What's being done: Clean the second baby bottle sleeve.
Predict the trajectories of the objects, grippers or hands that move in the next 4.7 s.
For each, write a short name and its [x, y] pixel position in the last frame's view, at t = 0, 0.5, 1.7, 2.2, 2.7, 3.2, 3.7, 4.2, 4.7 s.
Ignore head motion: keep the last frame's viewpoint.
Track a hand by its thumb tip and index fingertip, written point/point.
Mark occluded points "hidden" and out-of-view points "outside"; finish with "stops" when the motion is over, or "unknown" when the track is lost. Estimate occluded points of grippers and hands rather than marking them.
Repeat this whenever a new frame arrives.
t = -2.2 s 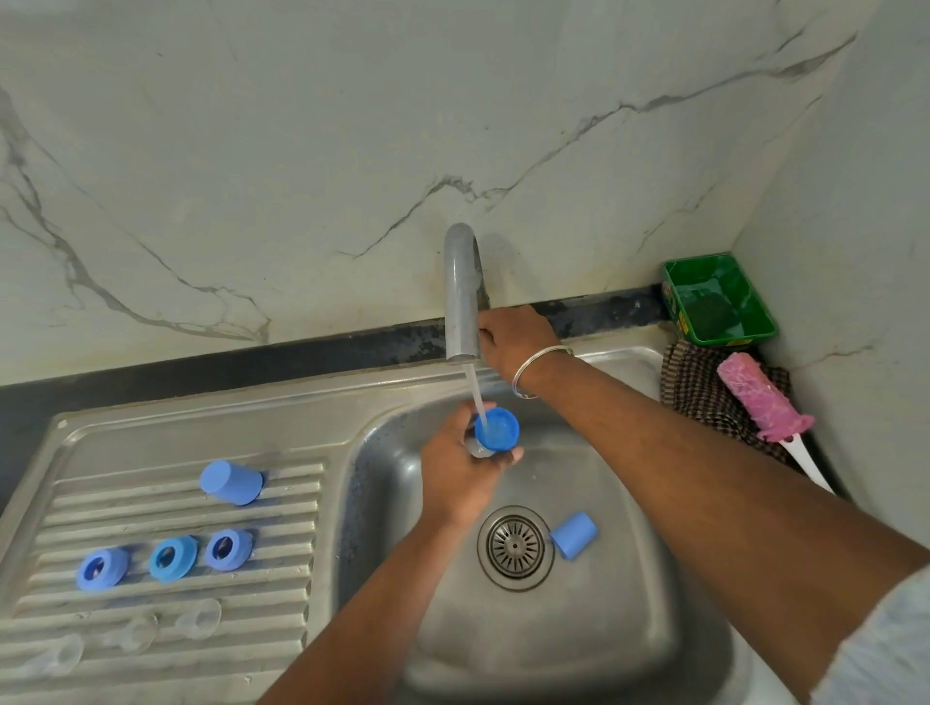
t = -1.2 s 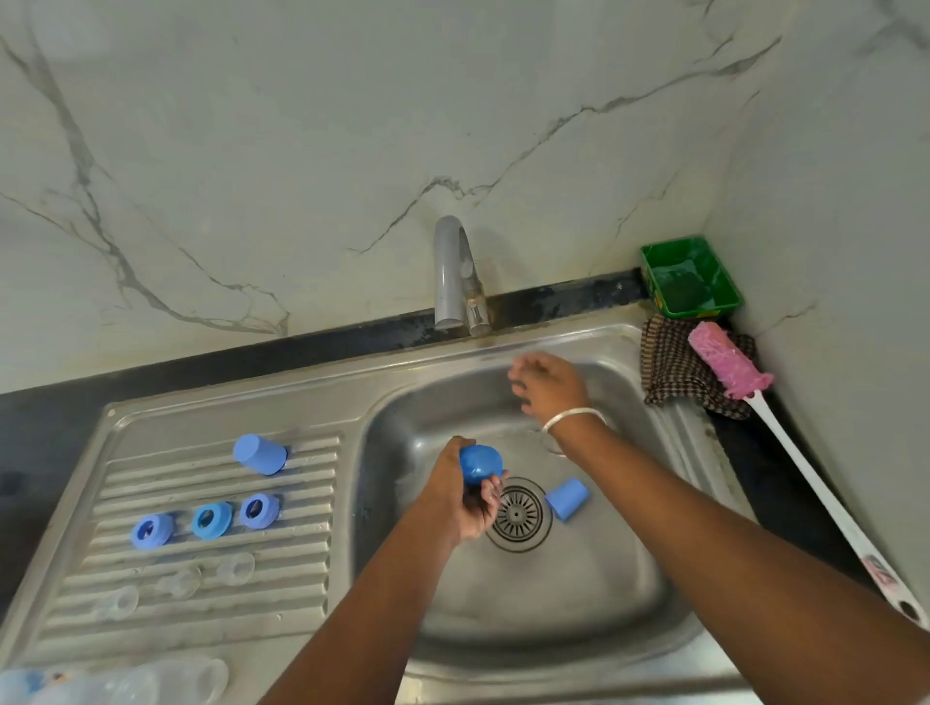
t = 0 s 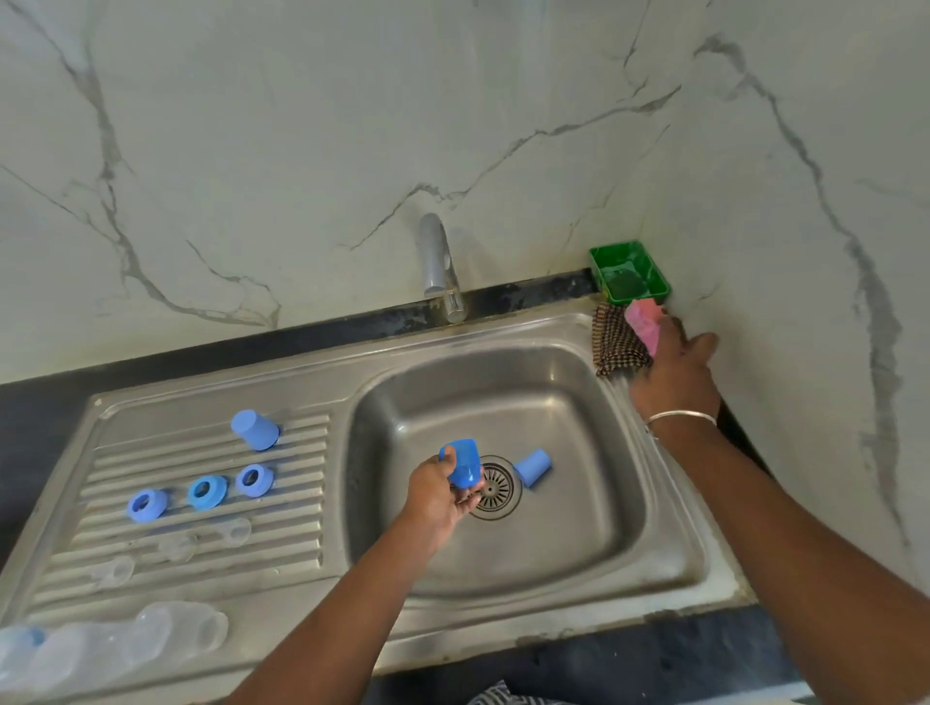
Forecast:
translucent dark blue bottle cap: [462, 462] [424, 455] [363, 447] [403, 464] [383, 458] [381, 473] [417, 456] [369, 458] [362, 458]
pink sponge bottle brush with white handle: [645, 324] [454, 425] [400, 461] [430, 435] [447, 466] [422, 440] [443, 422] [429, 463] [402, 476]
left hand: [455, 448]/[467, 457] [405, 431]/[432, 440] [353, 416]/[390, 441] [378, 435]/[420, 438] [352, 425]/[405, 436] [369, 431]/[405, 430] [388, 437]/[424, 436] [354, 426]/[396, 438] [349, 433]/[393, 449]
right hand: [644, 377]/[660, 320] [453, 451]/[433, 407] [398, 500]/[357, 455] [423, 470]/[402, 421] [437, 497]/[413, 450] [414, 482]/[392, 439] [434, 455]/[411, 420] [404, 492]/[396, 472] [391, 504]/[365, 460]

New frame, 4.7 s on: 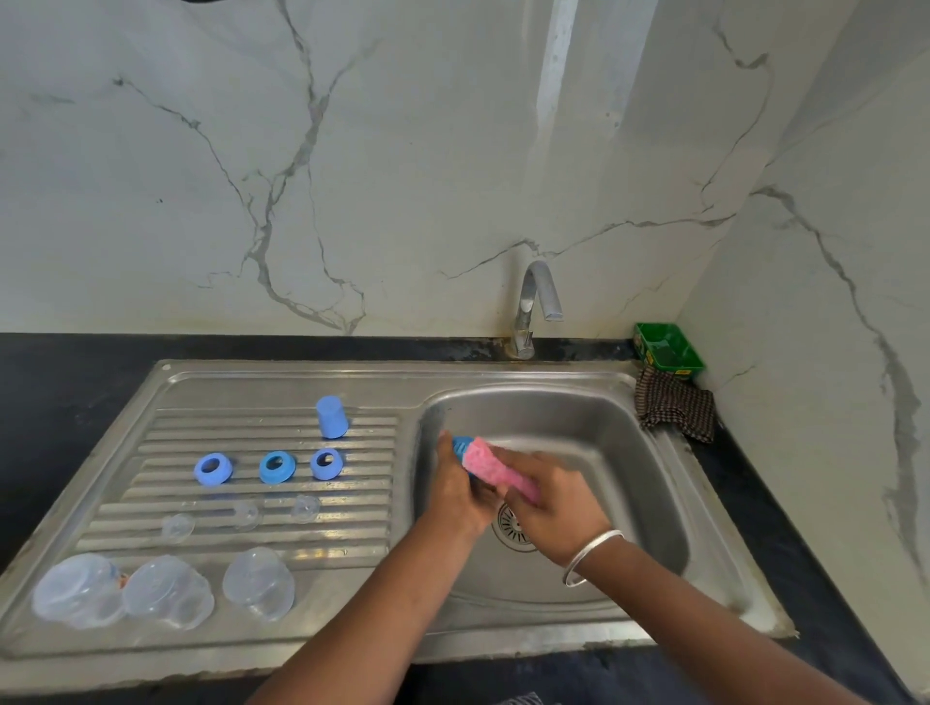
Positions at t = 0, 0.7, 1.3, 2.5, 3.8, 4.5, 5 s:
translucent dark blue bottle cap: [461, 448] [468, 460] [483, 460] [472, 467] [489, 464] [536, 463] [553, 471]
pink sponge bottle brush with white handle: [494, 470] [539, 440] [520, 459] [504, 467] [523, 464] [569, 468] [604, 460]
left hand: [451, 424]/[492, 443] [499, 448]/[483, 447] [494, 454]/[497, 446] [471, 431]/[485, 460] [489, 438]/[503, 453] [533, 440]/[547, 448] [547, 450]/[558, 458]
right hand: [502, 484]/[486, 441] [540, 457]/[536, 427] [548, 463]/[512, 445] [524, 469]/[540, 468] [554, 463]/[555, 464] [568, 476]/[575, 491] [631, 471]/[621, 471]

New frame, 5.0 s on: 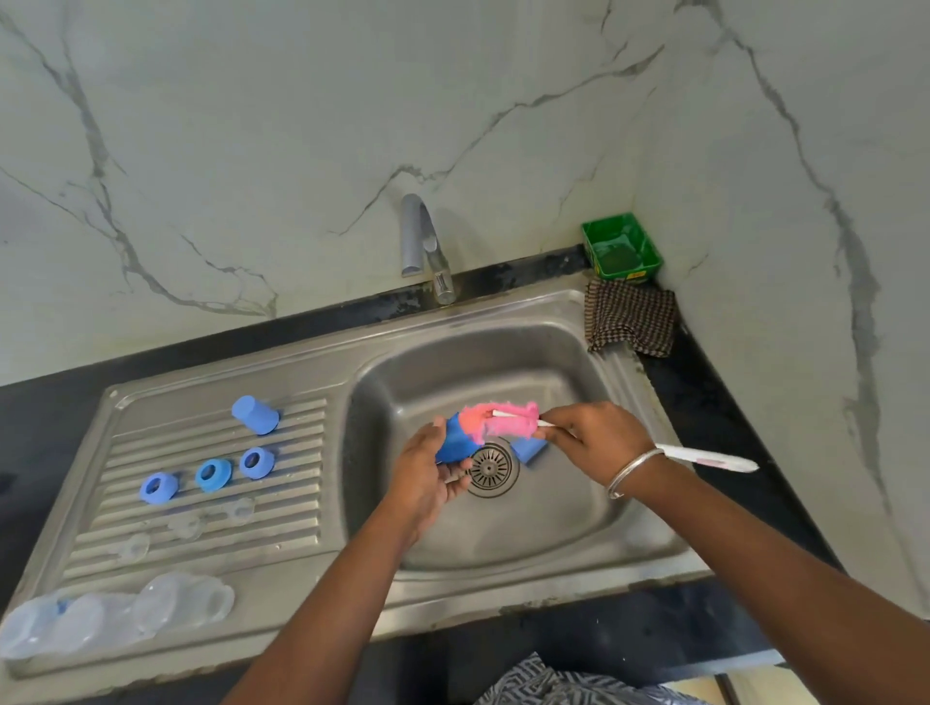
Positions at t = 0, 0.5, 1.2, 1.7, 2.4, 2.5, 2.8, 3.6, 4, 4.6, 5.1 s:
translucent dark blue bottle cap: [455, 440] [505, 414] [475, 383] [444, 348] [445, 333] [444, 333] [443, 336] [465, 342] [433, 343] [441, 362] [447, 416]
pink sponge bottle brush with white handle: [503, 422] [629, 321] [642, 307] [653, 313] stops
left hand: [445, 419]/[460, 425] [506, 410]/[504, 409] [494, 402]/[476, 381] [469, 364]/[442, 349] [471, 357]/[442, 332] [471, 356]/[442, 332] [470, 359]/[441, 337] [482, 342]/[466, 342] [464, 364]/[437, 343] [460, 384]/[445, 358] [449, 397]/[448, 419]
right hand: [540, 425]/[536, 423] [657, 352]/[660, 357] [620, 350]/[639, 316] [449, 278]/[446, 267] [436, 275]/[438, 288] [436, 276]/[437, 290] [435, 274]/[436, 286] [436, 275]/[435, 286] [435, 275]/[433, 286] [426, 280]/[433, 288] [460, 328]/[457, 330]

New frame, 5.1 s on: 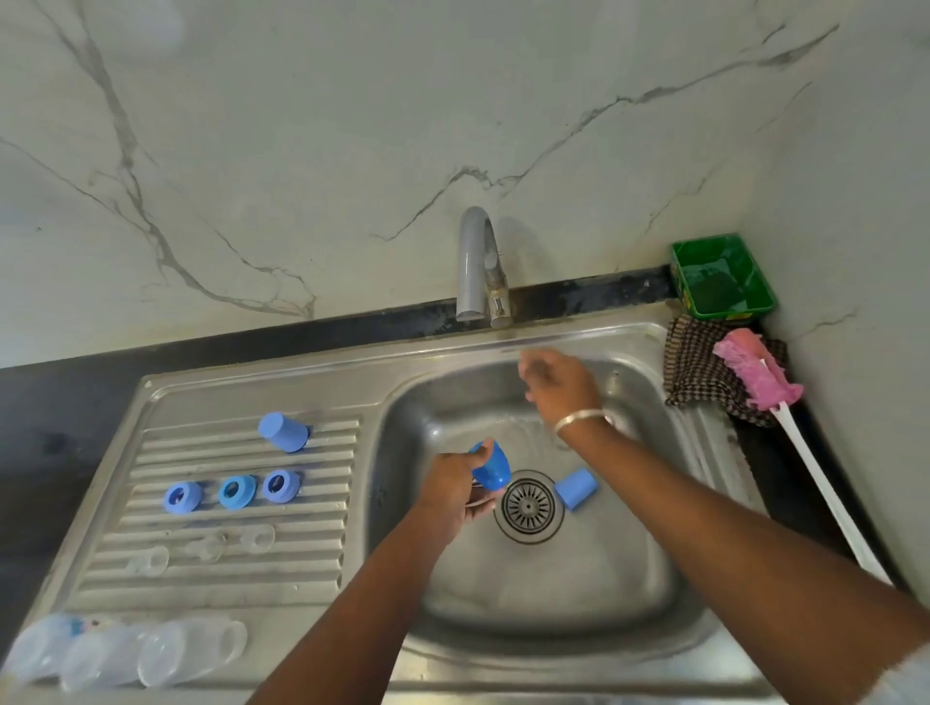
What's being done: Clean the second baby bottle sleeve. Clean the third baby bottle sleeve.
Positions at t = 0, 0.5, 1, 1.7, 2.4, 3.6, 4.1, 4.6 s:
translucent dark blue bottle cap: [491, 467] [515, 530] [496, 507] [304, 429] [236, 441] stops
light blue bottle cap: [575, 487] [575, 487] [575, 487] hidden hidden hidden [564, 491] [544, 493]
left hand: [495, 441]/[491, 463] [488, 519]/[527, 557] [416, 511]/[423, 500] [354, 528]/[352, 487] [360, 523]/[350, 490] [386, 509]/[389, 486] [459, 506]/[461, 487] [494, 488]/[497, 490]
right hand: [516, 366]/[511, 365] [501, 544]/[511, 522] [479, 504]/[504, 489] [296, 448]/[304, 410] [241, 443]/[225, 423] [501, 489]/[503, 473] [580, 502]/[556, 470] [533, 487]/[554, 483]

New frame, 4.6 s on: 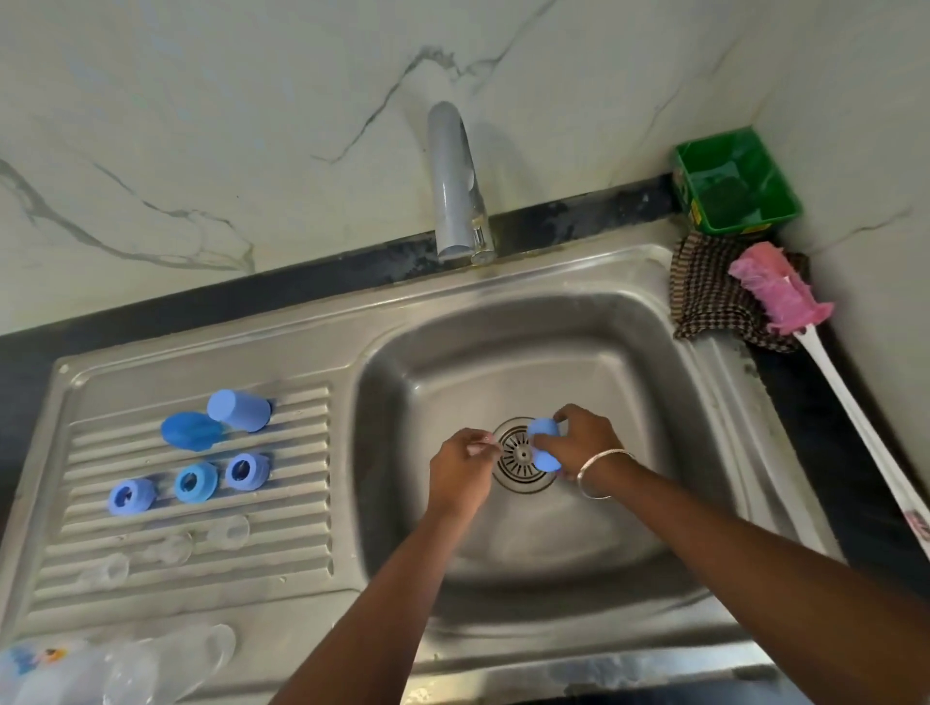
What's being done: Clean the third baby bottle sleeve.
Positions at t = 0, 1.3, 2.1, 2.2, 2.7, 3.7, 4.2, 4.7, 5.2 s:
light blue bottle cap: [543, 443] [481, 324] [493, 323] [497, 325] [477, 324] [492, 340] [486, 372] [498, 464] [527, 450]
pink sponge bottle brush with white handle: [782, 289] [782, 289] [782, 289] [782, 289] [782, 289] [782, 289] [782, 289] [782, 289] [789, 266]
left hand: [491, 447]/[495, 449] [508, 339]/[476, 313] [521, 342]/[489, 311] [524, 344]/[490, 313] [467, 298]/[489, 318] [521, 336]/[505, 327] [487, 337]/[502, 369] [515, 442]/[521, 476] [534, 415]/[536, 447]
right hand: [532, 440]/[554, 432] [480, 240]/[482, 252] [465, 245]/[478, 258] [463, 244]/[479, 258] [462, 244]/[479, 258] [468, 244]/[477, 254] [471, 226]/[464, 242] [588, 320]/[583, 327] [757, 300]/[790, 252]

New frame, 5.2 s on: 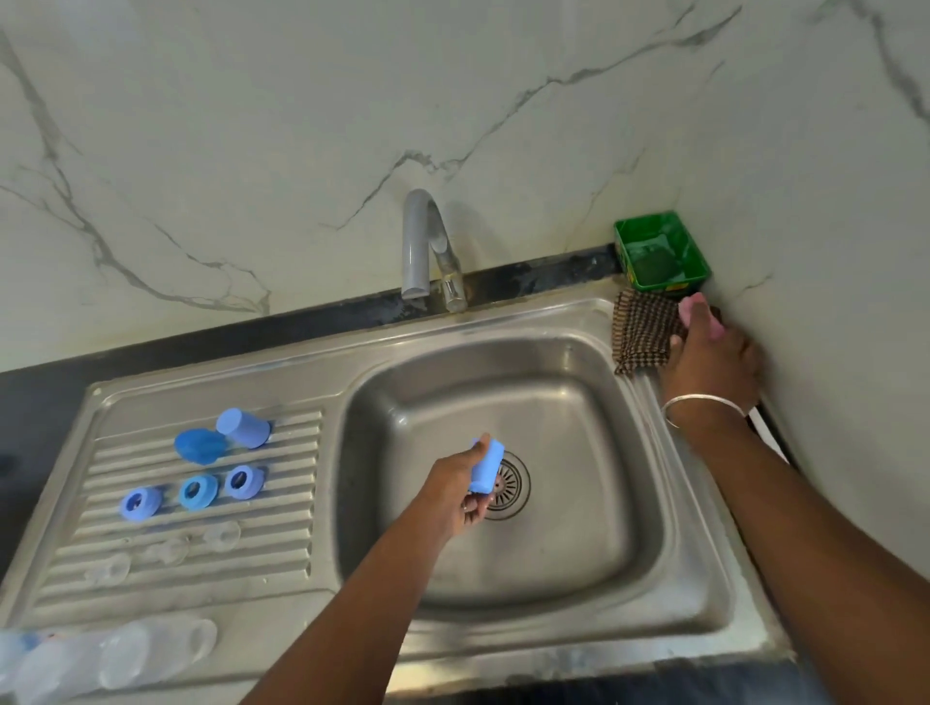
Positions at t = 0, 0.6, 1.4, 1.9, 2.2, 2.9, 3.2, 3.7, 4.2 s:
light blue bottle cap: [487, 467] [450, 466] [366, 502] [350, 512] [344, 507] [366, 523] [356, 503] [329, 535] [345, 525]
pink sponge bottle brush with white handle: [700, 315] [618, 331] [383, 509] [374, 517] [385, 496] [386, 528] [355, 523] [362, 530] [359, 543]
left hand: [493, 435]/[495, 465] [471, 475]/[450, 465] [393, 523]/[373, 484] [378, 537]/[364, 492] [369, 529]/[363, 484] [375, 538]/[382, 512] [357, 515]/[362, 475] [324, 536]/[367, 512] [351, 536]/[365, 510]
right hand: [676, 342]/[698, 304] [635, 387]/[637, 322] [361, 519]/[397, 500] [377, 530]/[369, 498] [402, 484]/[425, 495] [400, 516]/[400, 506] [385, 535]/[368, 566] [394, 522]/[375, 513] [376, 553]/[378, 580]

